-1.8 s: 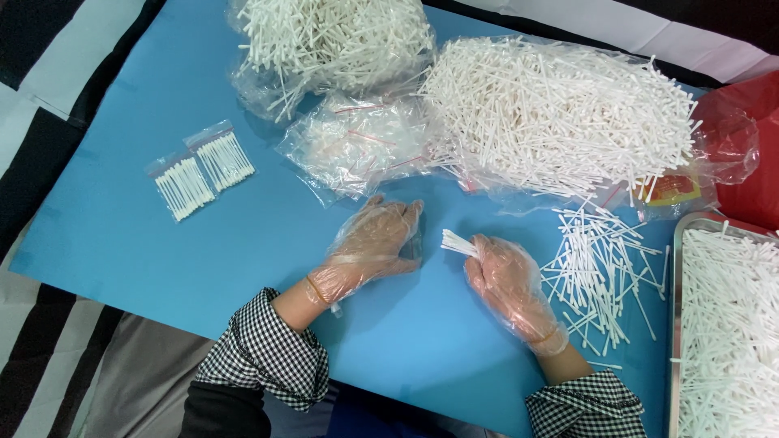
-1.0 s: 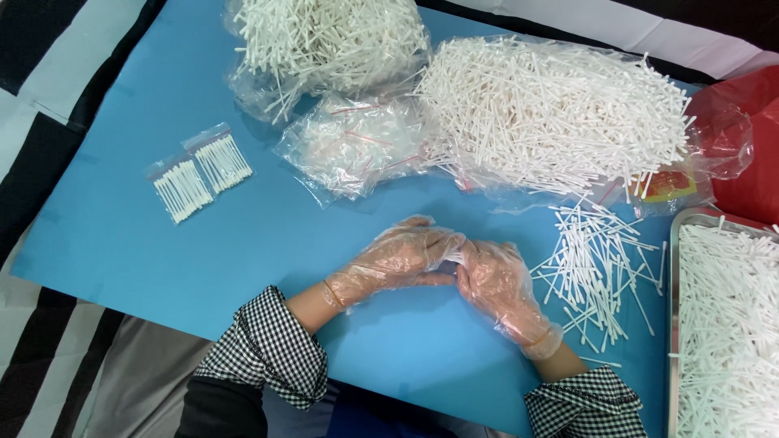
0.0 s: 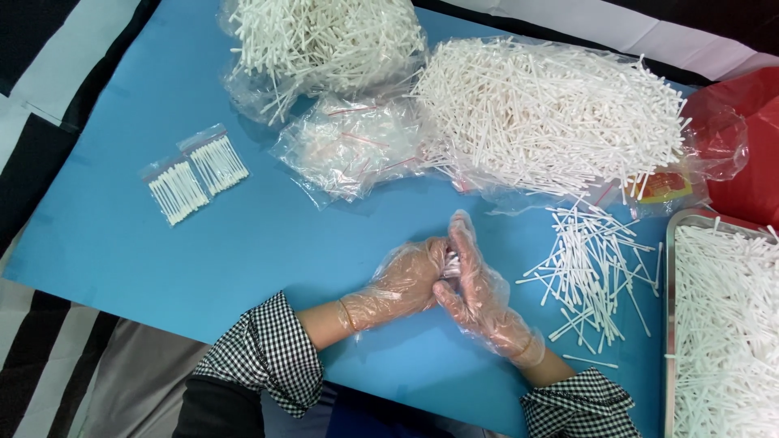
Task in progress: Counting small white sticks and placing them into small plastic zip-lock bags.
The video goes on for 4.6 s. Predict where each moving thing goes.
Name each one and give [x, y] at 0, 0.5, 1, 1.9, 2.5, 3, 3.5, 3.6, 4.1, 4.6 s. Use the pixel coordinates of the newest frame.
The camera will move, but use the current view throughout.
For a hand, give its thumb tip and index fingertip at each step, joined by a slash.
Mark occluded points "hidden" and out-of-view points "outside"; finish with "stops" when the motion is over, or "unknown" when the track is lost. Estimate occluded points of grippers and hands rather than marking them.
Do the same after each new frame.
bunch of white cotton swabs: [450, 264] [449, 253] [448, 242] [444, 260] [446, 273] [448, 266] [444, 257] stops
small clear zip-lock bag: [448, 263] [433, 253] [446, 245] [446, 259] [448, 272] [449, 264] [445, 254] stops
left hand: [457, 286]/[449, 254] [451, 269]/[434, 227] [449, 249]/[449, 243] [459, 254]/[472, 246] [469, 269]/[474, 267] [462, 258]/[464, 268] [460, 246]/[451, 269] [462, 246]/[454, 267] [466, 257]/[452, 266] [452, 269]/[447, 259]
right hand: [434, 285]/[454, 226] [439, 273]/[442, 242] [469, 238]/[469, 230] [458, 249]/[460, 224] [456, 272]/[453, 240] [455, 253]/[462, 241] [449, 254]/[462, 237] [453, 256]/[462, 242] [457, 254]/[463, 238] [459, 248]/[465, 237]

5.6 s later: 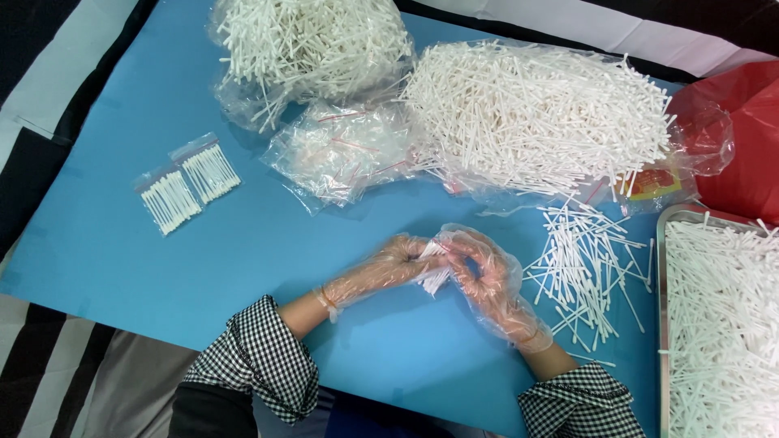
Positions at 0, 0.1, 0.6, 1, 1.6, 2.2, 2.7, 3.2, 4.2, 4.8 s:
bunch of white cotton swabs: [433, 266] [436, 267] [439, 260] [439, 259] hidden hidden [438, 264] [432, 286] [442, 261] [441, 272]
small clear zip-lock bag: [435, 264] [437, 265] [439, 255] [441, 253] [449, 245] [446, 251] [439, 259] [434, 282] [442, 256] [441, 267]
left hand: [449, 266]/[448, 268] [447, 272]/[448, 270] [439, 253]/[445, 246] [440, 236]/[445, 231] [439, 249]/[448, 242] [439, 248]/[444, 241] [440, 231]/[443, 235] [445, 253]/[442, 249] [442, 249]/[431, 243] [454, 259]/[445, 247]
right hand: [447, 253]/[448, 240] [451, 252]/[449, 243] [461, 241]/[464, 225] [459, 244]/[467, 224] [465, 250]/[464, 245] [454, 258]/[456, 255] [464, 245]/[467, 236] [449, 258]/[453, 243] [444, 245]/[440, 240] [450, 243]/[447, 243]

